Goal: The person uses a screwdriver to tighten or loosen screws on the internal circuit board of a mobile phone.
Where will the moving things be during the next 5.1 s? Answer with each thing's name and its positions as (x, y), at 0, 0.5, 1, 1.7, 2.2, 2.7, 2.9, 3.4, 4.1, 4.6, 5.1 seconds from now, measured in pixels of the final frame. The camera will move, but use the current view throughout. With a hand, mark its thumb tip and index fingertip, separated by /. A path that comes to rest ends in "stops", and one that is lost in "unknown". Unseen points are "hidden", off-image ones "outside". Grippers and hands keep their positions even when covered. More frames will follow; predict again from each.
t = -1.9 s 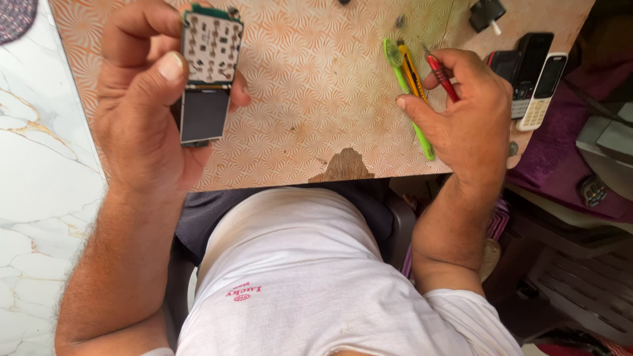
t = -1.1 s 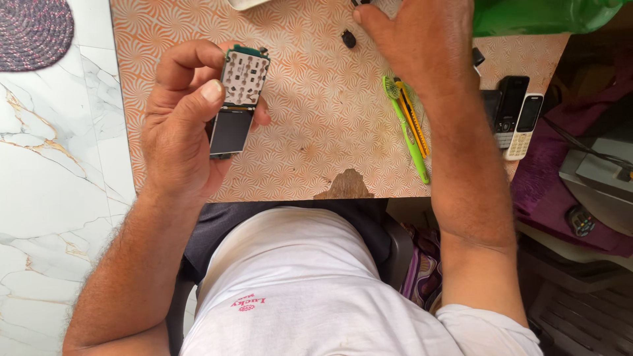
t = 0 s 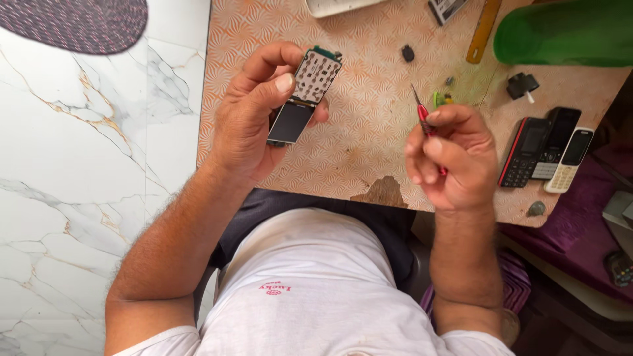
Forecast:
phone circuit board with screen: (306, 97) (279, 88) (280, 86) (307, 99) (318, 112) (322, 117) (323, 120) (324, 123) (342, 109) (356, 104) (350, 107)
red precision screwdriver: (427, 131) (418, 148) (423, 142) (419, 133) (424, 131) (438, 124) (437, 125) (437, 124) (440, 134) (430, 129) (412, 136)
left hand: (286, 81)/(299, 65) (253, 70)/(265, 54) (250, 67)/(265, 51) (284, 74)/(301, 56) (305, 87)/(323, 73) (313, 96)/(334, 81) (316, 97)/(339, 83) (316, 100)/(338, 88) (341, 136)/(349, 117) (340, 130)/(345, 111) (336, 129)/(343, 115)
right hand: (438, 144)/(437, 121) (405, 156)/(397, 136) (408, 148)/(404, 131) (402, 133)/(407, 118) (411, 132)/(416, 114) (427, 124)/(435, 109) (428, 126)/(435, 108) (426, 124)/(431, 109) (432, 140)/(432, 119) (413, 132)/(477, 109) (398, 138)/(453, 122)

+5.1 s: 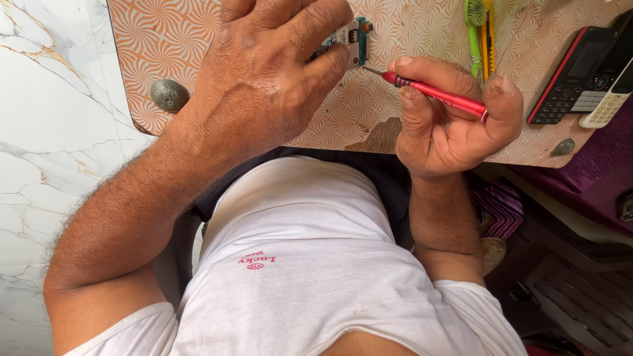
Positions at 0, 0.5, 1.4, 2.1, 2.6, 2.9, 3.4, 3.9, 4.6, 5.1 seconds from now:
phone circuit board with screen: (342, 44) (342, 39) (332, 44) (325, 36) (325, 26) (332, 39) (342, 48) (346, 49) (342, 47) (346, 44)
red precision screwdriver: (431, 91) (429, 86) (385, 86) (372, 70) (393, 78) (384, 90) (400, 50) (401, 47) (397, 44) (395, 31)
left hand: (322, 79)/(332, 57) (319, 79)/(331, 54) (312, 74)/(321, 56) (302, 76)/(300, 59) (305, 78)/(304, 49) (310, 86)/(309, 62) (328, 92)/(343, 57) (319, 94)/(341, 62) (321, 91)/(340, 59) (327, 85)/(339, 58)
right hand: (410, 90)/(499, 75) (405, 84)/(495, 64) (353, 96)/(401, 98) (392, 74)/(378, 56) (359, 73)/(371, 65) (384, 101)/(392, 84) (412, 63)/(418, 48) (413, 59)/(421, 49) (406, 60)/(423, 44) (390, 36)/(422, 30)

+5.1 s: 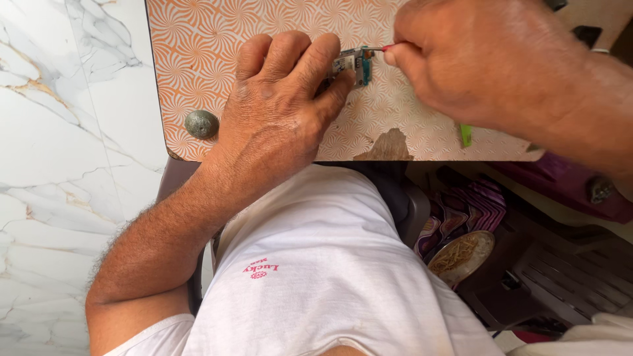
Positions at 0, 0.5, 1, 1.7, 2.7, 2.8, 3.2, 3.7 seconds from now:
phone circuit board with screen: (347, 65) (345, 68) (351, 115) (368, 104) (356, 105) (358, 108) (353, 103) (366, 99)
red precision screwdriver: (388, 48) (410, 55) (418, 94) hidden (419, 94) stops
left hand: (331, 103)/(341, 78) (325, 102)/(341, 82) (339, 120)/(361, 89) (377, 128)/(339, 45) (359, 119)/(358, 41) (359, 120)/(360, 41) (353, 95)/(345, 47) (344, 80)/(344, 49)
right hand: (386, 57)/(415, 50) (415, 76)/(434, 76) (402, 107)/(438, 82) (388, 124)/(396, 95) (383, 125)/(370, 118) (383, 128)/(370, 121) (366, 118)/(369, 113) (375, 111)/(391, 104)

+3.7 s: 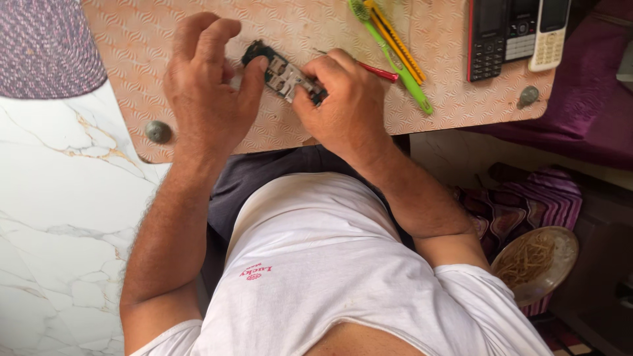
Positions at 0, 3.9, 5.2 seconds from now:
black phone housing frame: hidden (232, 73) (242, 86)
left hand: (260, 66)/(237, 37) (224, 86)/(199, 55) (235, 98)/(204, 54)
right hand: (300, 86)/(308, 74) (290, 102)/(301, 73) (299, 108)/(312, 79)

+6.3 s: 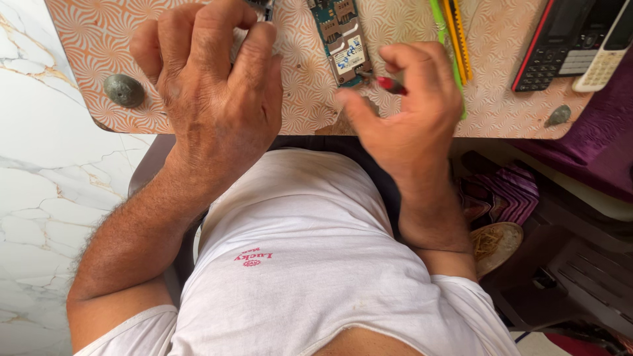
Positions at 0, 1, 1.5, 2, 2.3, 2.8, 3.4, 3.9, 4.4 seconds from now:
phone circuit board with screen: (340, 34) (343, 39) (359, 39) (399, 56) (368, 51) (345, 42) (339, 35) (348, 41) (352, 49)
red precision screwdriver: (391, 85) (390, 75) (432, 69) (472, 78) (437, 83) (408, 78) (400, 92) (409, 91) (416, 87)
black phone housing frame: (259, 8) (180, 43) stops
left hand: (259, 74)/(265, 36) (226, 62)/(220, 9) (313, 124)/(303, 88) (232, 37)/(230, 29) (332, 86)/(331, 42) (322, 94)/(339, 50) (321, 93)/(335, 45) (326, 95)/(338, 55) (317, 83)/(343, 52)
right hand: (346, 89)/(386, 58) (347, 83)/(381, 56) (362, 85)/(385, 48) (408, 103)/(417, 74) (373, 107)/(387, 71) (357, 102)/(367, 69) (357, 99)/(372, 65) (364, 87)/(376, 81) (369, 83)/(380, 82)

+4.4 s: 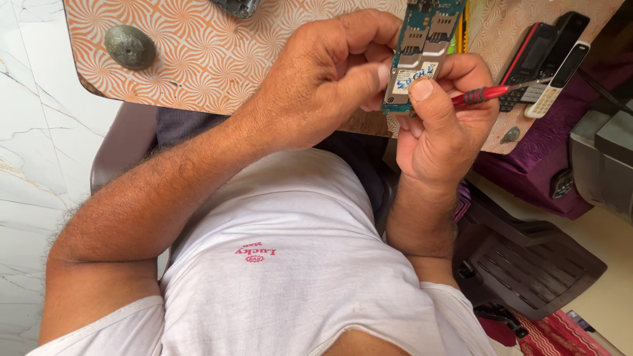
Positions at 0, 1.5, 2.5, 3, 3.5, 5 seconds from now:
phone circuit board with screen: (424, 47) (419, 41) (404, 44) (403, 38) (405, 38) (374, 43)
red precision screwdriver: (478, 96) (475, 106) (439, 161) (423, 133) (425, 133) (459, 56)
left hand: (381, 75)/(413, 49) (396, 86)/(422, 42) (397, 69)/(407, 41) (396, 68)/(401, 43) (397, 69)/(401, 46) (372, 108)/(362, 81)
right hand: (425, 84)/(430, 84) (424, 107)/(431, 80) (431, 159)/(456, 150) (418, 135)/(435, 135) (420, 133)/(436, 130) (413, 69)/(425, 50)

